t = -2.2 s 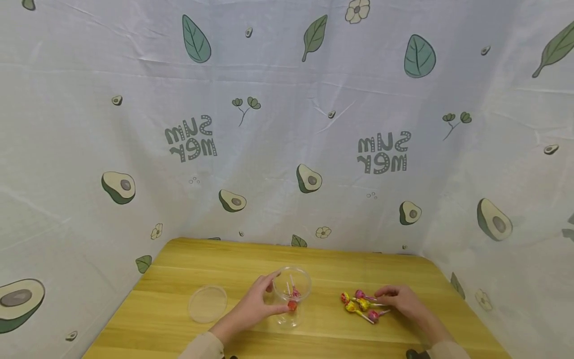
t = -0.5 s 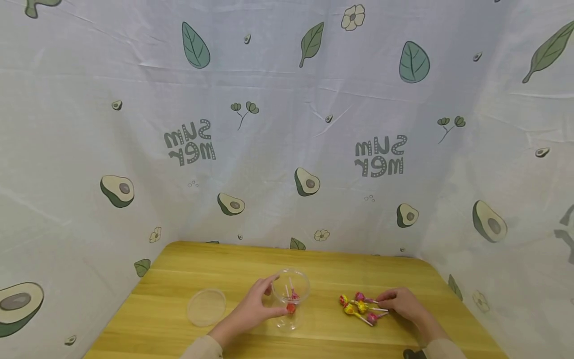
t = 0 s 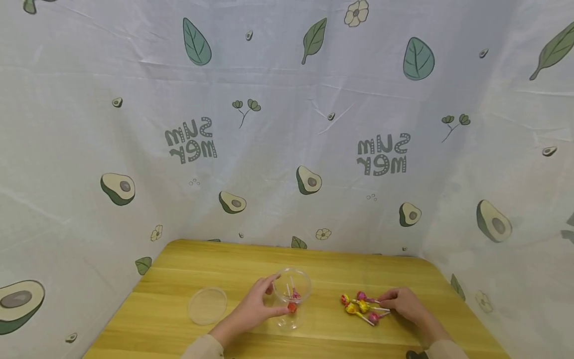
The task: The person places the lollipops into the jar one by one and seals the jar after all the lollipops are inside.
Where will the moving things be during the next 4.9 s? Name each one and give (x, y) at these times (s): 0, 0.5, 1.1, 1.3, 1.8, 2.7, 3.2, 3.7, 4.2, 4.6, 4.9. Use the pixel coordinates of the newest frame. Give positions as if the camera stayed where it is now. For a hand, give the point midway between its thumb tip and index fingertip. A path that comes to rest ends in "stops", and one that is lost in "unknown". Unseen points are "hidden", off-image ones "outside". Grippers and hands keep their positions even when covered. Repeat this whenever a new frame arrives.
pink lollipop: (363, 297) (363, 296) (363, 296) (363, 296) (362, 293) (357, 278) (351, 271) (345, 266) (334, 261) (322, 259) (314, 259)
right hand: (390, 305) (392, 305) (392, 303) (392, 302) (393, 299) (387, 282) (381, 274) (374, 266) (364, 259) (351, 255) (343, 254)

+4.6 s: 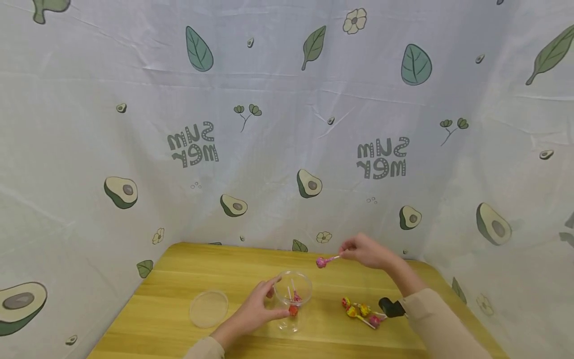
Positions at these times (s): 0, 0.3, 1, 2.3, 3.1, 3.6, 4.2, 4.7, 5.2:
pink lollipop: (323, 262) (314, 262) (297, 271) (280, 298) hidden hidden hidden hidden hidden
right hand: (352, 258) (343, 257) (324, 262) (300, 285) (307, 294) (304, 299) (302, 286) (326, 272) (353, 274)

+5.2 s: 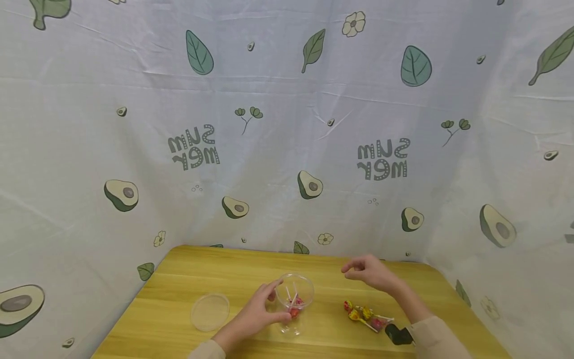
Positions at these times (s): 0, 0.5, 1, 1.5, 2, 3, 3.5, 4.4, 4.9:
right hand: (354, 276) (374, 284) (385, 293) (394, 311) (398, 321) (397, 315) (395, 313) (401, 315) (401, 315)

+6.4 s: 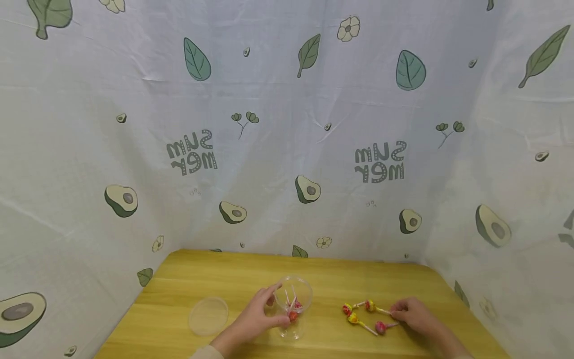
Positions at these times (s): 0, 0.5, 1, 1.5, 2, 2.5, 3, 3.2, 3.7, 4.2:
yellow and red lollipop: (371, 306) (369, 299) (362, 290) (353, 284) (342, 278) (329, 274) (316, 278) (309, 279) (299, 288) (291, 302)
right hand: (403, 317) (401, 311) (395, 298) (386, 290) (374, 281) (361, 273) (347, 271) (340, 271) (326, 276) (315, 288)

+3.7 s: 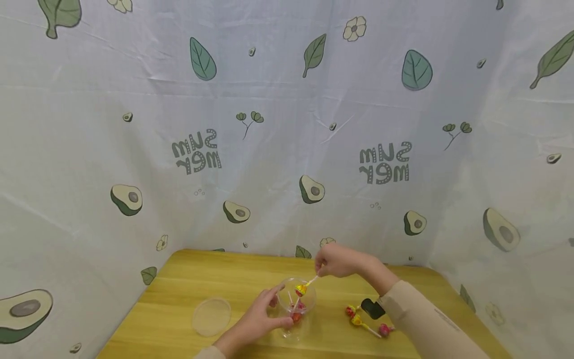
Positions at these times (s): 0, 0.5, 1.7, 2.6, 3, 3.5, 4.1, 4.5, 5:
yellow and red lollipop: (302, 289) (294, 303) (301, 326) stops
right hand: (330, 277) (319, 289) (315, 301) (328, 291) (351, 296) (370, 298) (398, 312) (407, 321) (406, 324)

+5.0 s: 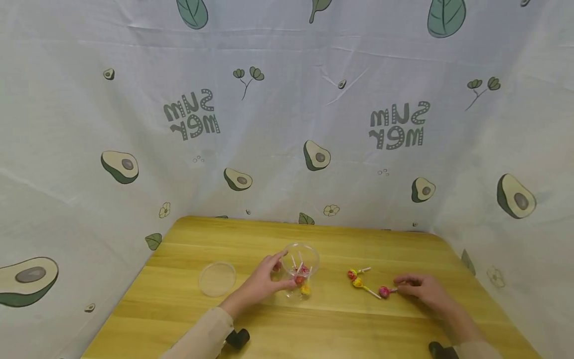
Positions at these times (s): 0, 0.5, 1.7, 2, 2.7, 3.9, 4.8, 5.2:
pink lollipop: (386, 292) (385, 292) (385, 292) (385, 291) (380, 286) (378, 279) (365, 260) (359, 254)
right hand: (408, 288) (407, 291) (410, 291) (411, 292) (410, 292) (408, 286) (396, 265) (389, 258)

